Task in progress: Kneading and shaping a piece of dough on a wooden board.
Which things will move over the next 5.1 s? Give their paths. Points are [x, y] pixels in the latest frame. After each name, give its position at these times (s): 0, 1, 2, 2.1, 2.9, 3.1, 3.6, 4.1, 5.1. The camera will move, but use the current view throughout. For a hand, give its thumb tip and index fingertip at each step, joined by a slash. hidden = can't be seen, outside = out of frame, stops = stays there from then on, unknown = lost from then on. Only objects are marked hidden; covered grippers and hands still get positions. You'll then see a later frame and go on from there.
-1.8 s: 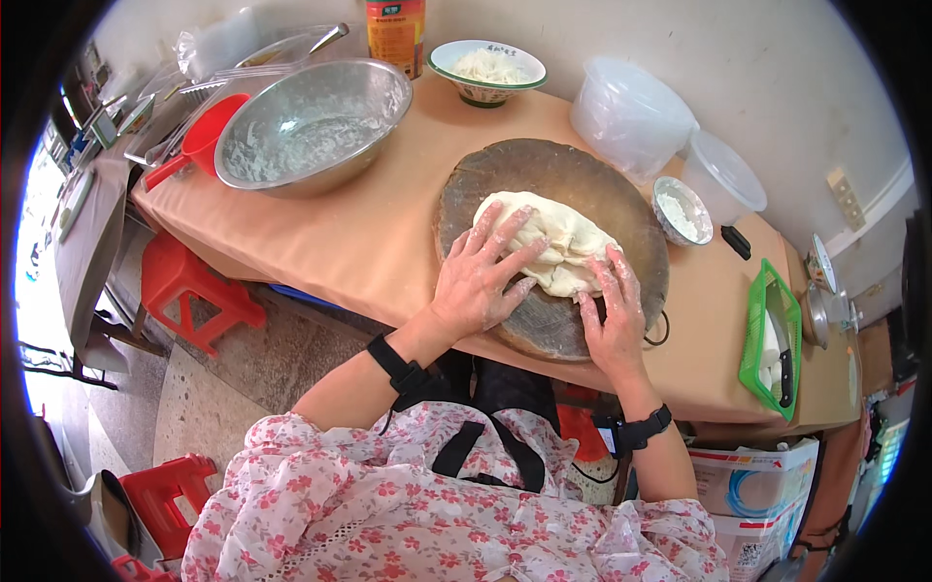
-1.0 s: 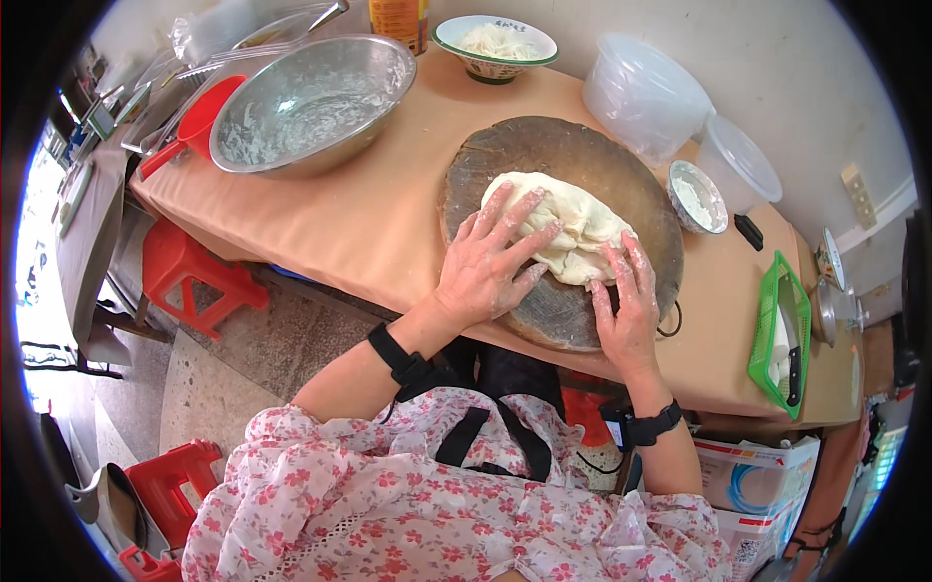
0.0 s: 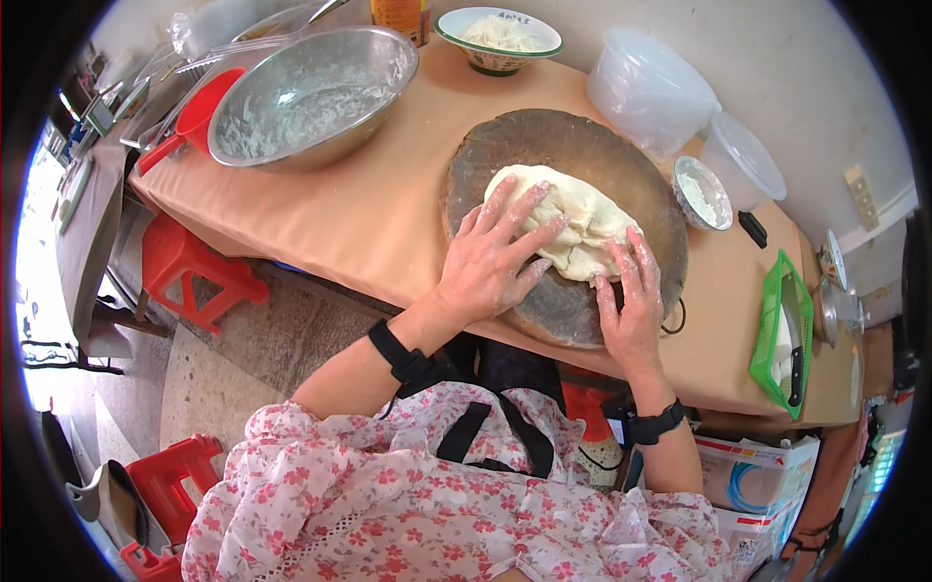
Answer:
white lump of dough: [562, 221] [564, 222] [580, 214] [578, 212] [577, 260] [559, 268] [571, 249] [575, 216] [541, 292]
right hand: [603, 282]/[613, 243] [603, 280]/[613, 239] [593, 227]/[610, 177] [593, 224]/[610, 176] [614, 290]/[628, 252] [602, 312]/[610, 273] [606, 269]/[615, 230] [610, 215]/[607, 184] [555, 355]/[584, 305]

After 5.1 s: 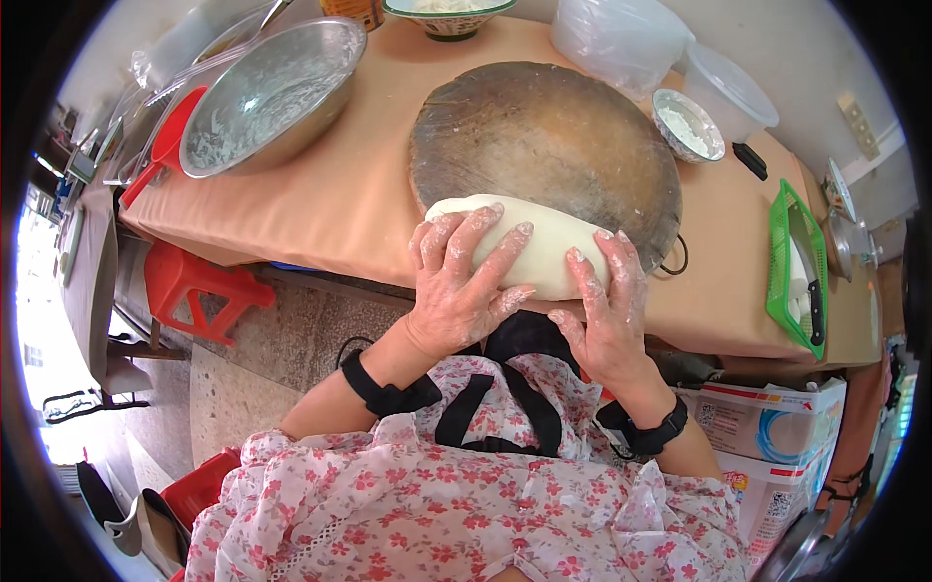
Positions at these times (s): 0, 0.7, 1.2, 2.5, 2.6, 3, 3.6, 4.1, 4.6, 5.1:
white lump of dough: [521, 246] [545, 179] [533, 231] [544, 183] [543, 185] [545, 214] [607, 215] [617, 212] [595, 182] [557, 158]
left hand: [522, 287]/[519, 231] [546, 144]/[537, 133] [520, 277]/[520, 214] [550, 192]/[543, 134] [548, 203]/[544, 139] [512, 250]/[543, 183] [572, 279]/[595, 199] [528, 230]/[535, 197] [526, 230]/[531, 205] [522, 231]/[525, 214]
right hand: [548, 312]/[570, 253] [578, 190]/[587, 147] [549, 308]/[574, 235] [574, 207]/[589, 154] [574, 217]/[590, 160] [580, 265]/[592, 204] [663, 227]/[672, 180] [632, 185]/[654, 156] [563, 117]/[571, 104] [560, 117]/[563, 95]

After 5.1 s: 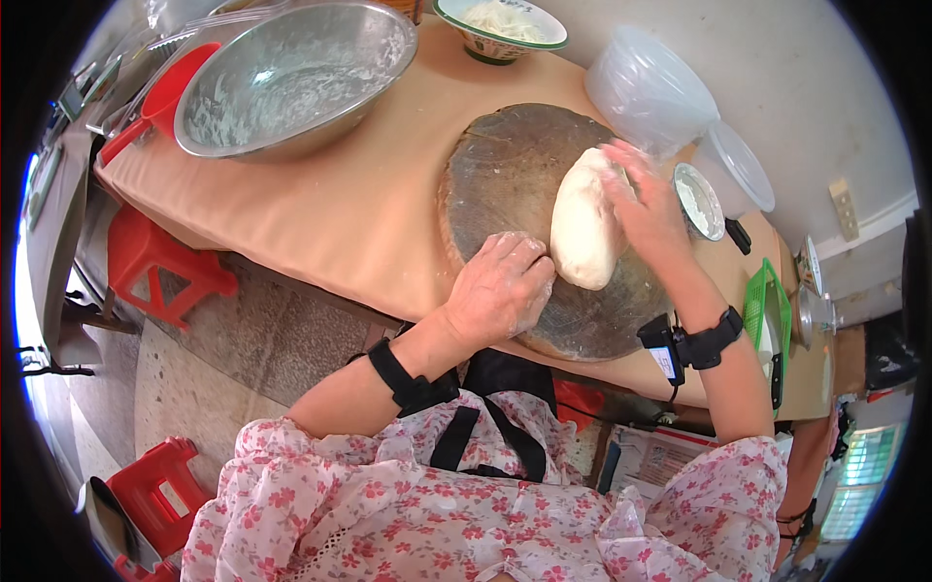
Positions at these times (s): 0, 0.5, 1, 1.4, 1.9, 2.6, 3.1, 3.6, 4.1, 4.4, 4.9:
white lump of dough: [587, 218] [562, 202] [534, 189] [595, 183] [604, 167] [603, 189] [623, 265] [661, 259] [592, 249] [586, 248] [670, 287]
right hand: [603, 182]/[604, 156] [543, 170]/[574, 143] [510, 220]/[502, 159] [617, 174]/[613, 150] [603, 199]/[625, 137] [606, 218]/[625, 156] [656, 268]/[653, 227] [665, 269]/[688, 225] [590, 269]/[613, 212] [592, 265]/[608, 210] [684, 290]/[690, 259]

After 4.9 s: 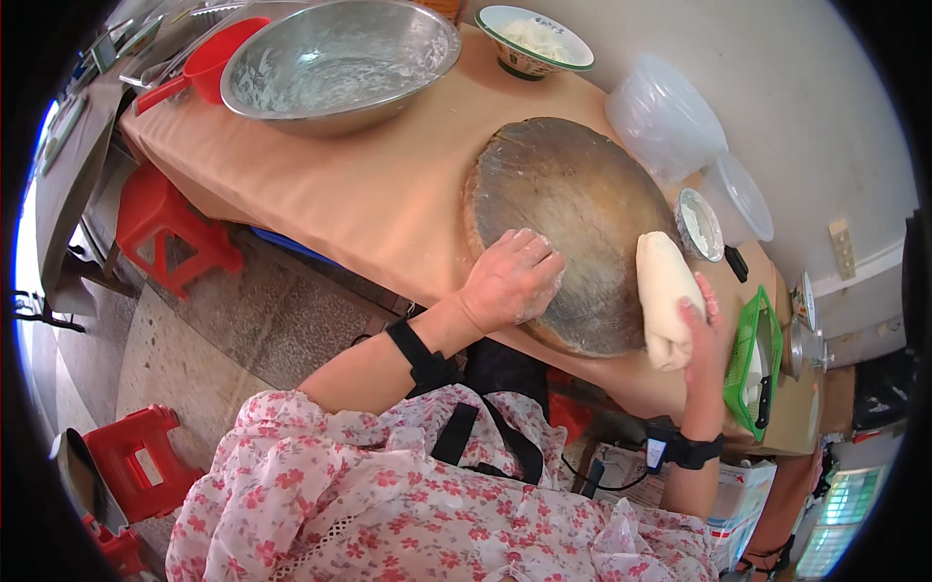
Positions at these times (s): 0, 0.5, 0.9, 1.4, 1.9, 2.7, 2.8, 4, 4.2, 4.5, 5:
white lump of dough: [668, 300] [591, 237] [536, 250] [546, 254] [594, 262] [579, 298] [577, 297] [585, 287] stops
left hand: [549, 274]/[555, 266] [520, 191]/[522, 179] [552, 183]/[551, 175] [540, 203]/[540, 193] [585, 249]/[586, 234] [574, 327]/[597, 287] [576, 334]/[593, 292] [588, 282]/[589, 268] [589, 284]/[593, 270] stops
right hand: [682, 302]/[689, 275] [609, 239]/[624, 192] [538, 272]/[549, 217] [542, 302]/[566, 249] [627, 312]/[627, 261] [573, 341]/[606, 302] [573, 342]/[602, 308] [594, 300]/[613, 283] [593, 301]/[612, 282] [594, 304]/[612, 284] [601, 306]/[616, 285]

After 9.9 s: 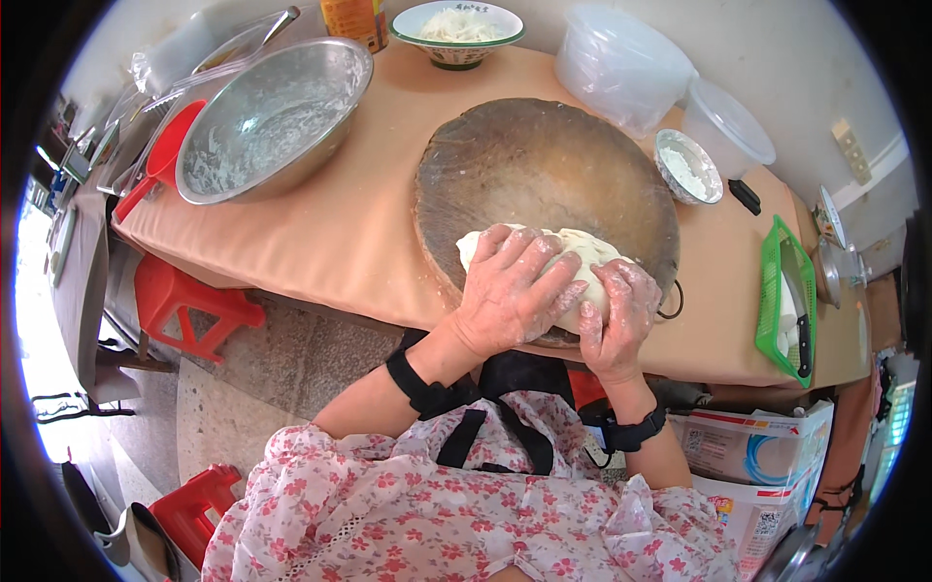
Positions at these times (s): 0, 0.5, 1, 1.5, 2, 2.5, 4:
white lump of dough: [553, 278] [552, 275] [554, 275] [553, 276] [556, 271] [552, 267] [597, 240]
left hand: [570, 286]/[572, 258] [567, 285]/[570, 259] [564, 279]/[568, 255] [571, 280]/[573, 256] [570, 271]/[570, 249] [567, 254]/[564, 243] [606, 262]/[596, 186]
right hand: [580, 302]/[596, 269] [579, 299]/[597, 267] [578, 296]/[595, 265] [587, 300]/[598, 267] [585, 284]/[597, 255] [580, 274]/[594, 248] [635, 236]/[640, 206]

